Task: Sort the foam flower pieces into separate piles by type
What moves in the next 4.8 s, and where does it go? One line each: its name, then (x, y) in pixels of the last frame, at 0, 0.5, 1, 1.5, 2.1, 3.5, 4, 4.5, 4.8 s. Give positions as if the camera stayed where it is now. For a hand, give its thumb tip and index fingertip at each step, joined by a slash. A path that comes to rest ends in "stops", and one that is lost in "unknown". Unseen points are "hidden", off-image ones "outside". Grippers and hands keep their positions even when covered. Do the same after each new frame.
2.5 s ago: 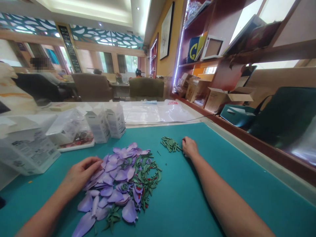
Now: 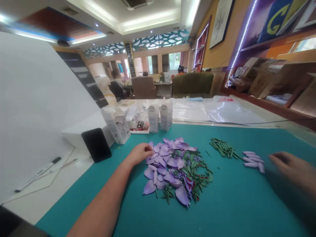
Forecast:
bunch of lilac foam buds: hidden hidden (193, 169) (204, 164) (190, 171) (208, 176) (195, 182) (199, 180) (204, 180)
left hand: (152, 152)/(151, 153) (155, 155)/(153, 155) (168, 156)/(168, 156) (154, 149)/(151, 147) (187, 171)/(187, 165) (153, 165)/(151, 166) (187, 188)/(184, 184) (153, 176)/(157, 176) (151, 174)/(153, 174)
right hand: (267, 156)/(268, 160) (218, 156)/(218, 158) (191, 169)/(188, 174) (200, 163)/(199, 166) (190, 173)/(186, 175) (199, 167)/(200, 167) (188, 177)/(187, 183) (194, 167)/(195, 178) (196, 167)/(199, 173)

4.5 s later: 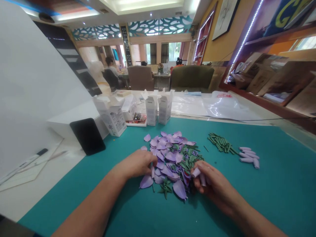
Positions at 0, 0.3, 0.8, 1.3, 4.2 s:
bunch of lilac foam buds: (199, 176) (204, 176) (194, 176) (268, 155) (260, 158)
left hand: (150, 171)/(154, 171) (148, 169)/(151, 169) (189, 181)/(183, 183) (182, 170)/(179, 175) (160, 140)/(157, 143)
right hand: (195, 163)/(195, 173) (197, 163)/(200, 169) (192, 181)/(188, 172) (260, 138)/(262, 144) (260, 142)/(252, 137)

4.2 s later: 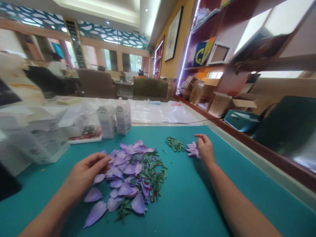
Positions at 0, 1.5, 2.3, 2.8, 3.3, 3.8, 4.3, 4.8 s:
bunch of narrow lilac foam petals: hidden hidden (144, 163) (147, 163) (146, 167) (136, 178) (157, 151) (168, 144)
left hand: (112, 157)/(109, 161) (114, 165)/(114, 170) (131, 200)/(130, 201) (132, 190)/(129, 193) (127, 175)/(121, 179) (132, 180)/(130, 182) (138, 154)/(138, 156) (153, 148)/(151, 143)
right hand: (195, 140)/(192, 137) (142, 168)/(143, 171) (141, 160)/(145, 160) (145, 157)/(141, 157) (141, 161)/(138, 162) (133, 166)/(129, 174) (153, 151)/(153, 146) (166, 144)/(166, 139)

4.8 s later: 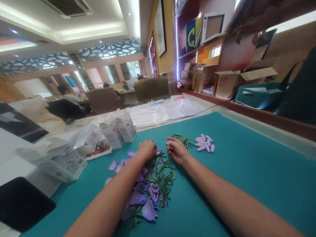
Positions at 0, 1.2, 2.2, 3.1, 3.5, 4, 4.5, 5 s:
bunch of narrow lilac foam petals: (170, 144) (164, 156) (168, 153) (177, 149) (183, 153) (190, 157) (198, 162) (198, 162)
heap of purple petals and green pieces: (147, 186) (147, 186) (147, 186) (147, 186) (147, 186) (147, 186) (147, 186) (132, 192)
left hand: (158, 150)/(156, 146) (152, 145)/(152, 146) (148, 145)/(145, 144) (146, 174)/(146, 176) (140, 187)/(141, 186) (140, 186)/(141, 189) (133, 184)/(135, 186) (116, 175)/(120, 176)
right hand: (167, 145)/(168, 139) (158, 147)/(158, 146) (161, 147)/(163, 143) (175, 151)/(170, 148) (188, 158)/(184, 157) (189, 157)/(186, 157) (165, 155)/(165, 149) (146, 161)/(148, 155)

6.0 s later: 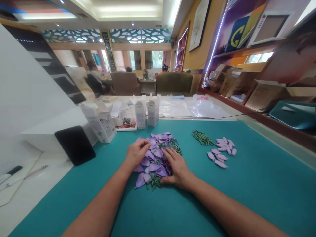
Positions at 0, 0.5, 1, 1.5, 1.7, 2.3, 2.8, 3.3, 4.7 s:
bunch of small purple foam petals: hidden hidden hidden (162, 151) (161, 152) (176, 141) (183, 140) stops
left hand: (151, 145)/(152, 147) (158, 153)/(160, 155) (158, 152)/(160, 155) (161, 150)/(161, 154) (161, 151)/(159, 156) (154, 142)/(154, 147) (168, 137)/(165, 136) (169, 138)/(166, 135) (183, 136)/(177, 140)
right hand: (161, 180)/(162, 151) (165, 157)/(164, 160) (164, 157)/(163, 160) (163, 151)/(165, 153) (160, 155)/(160, 152) (177, 139)/(173, 137) (186, 132)/(179, 135) stops

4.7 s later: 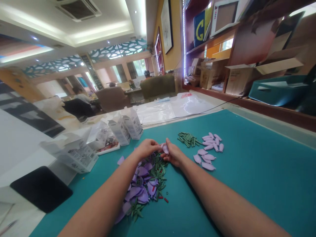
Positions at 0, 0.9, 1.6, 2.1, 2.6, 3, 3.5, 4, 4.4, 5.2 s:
bunch of small purple foam petals: (164, 148) (167, 153) stops
left hand: (162, 147)/(158, 152) (138, 155)/(137, 152) (137, 161)/(136, 157) (142, 155)/(139, 155) (164, 148)/(164, 149) (131, 154)/(130, 156) (127, 167)/(125, 166) (128, 166)/(127, 165) (128, 167)/(127, 163) (125, 166)/(124, 162)
right hand: (166, 139)/(160, 146) (164, 151)/(162, 145) (162, 150)/(162, 146) (162, 145)/(162, 146) (166, 140)/(161, 147) (162, 151)/(162, 146) (162, 152)/(161, 147) (161, 147)/(161, 147) stops

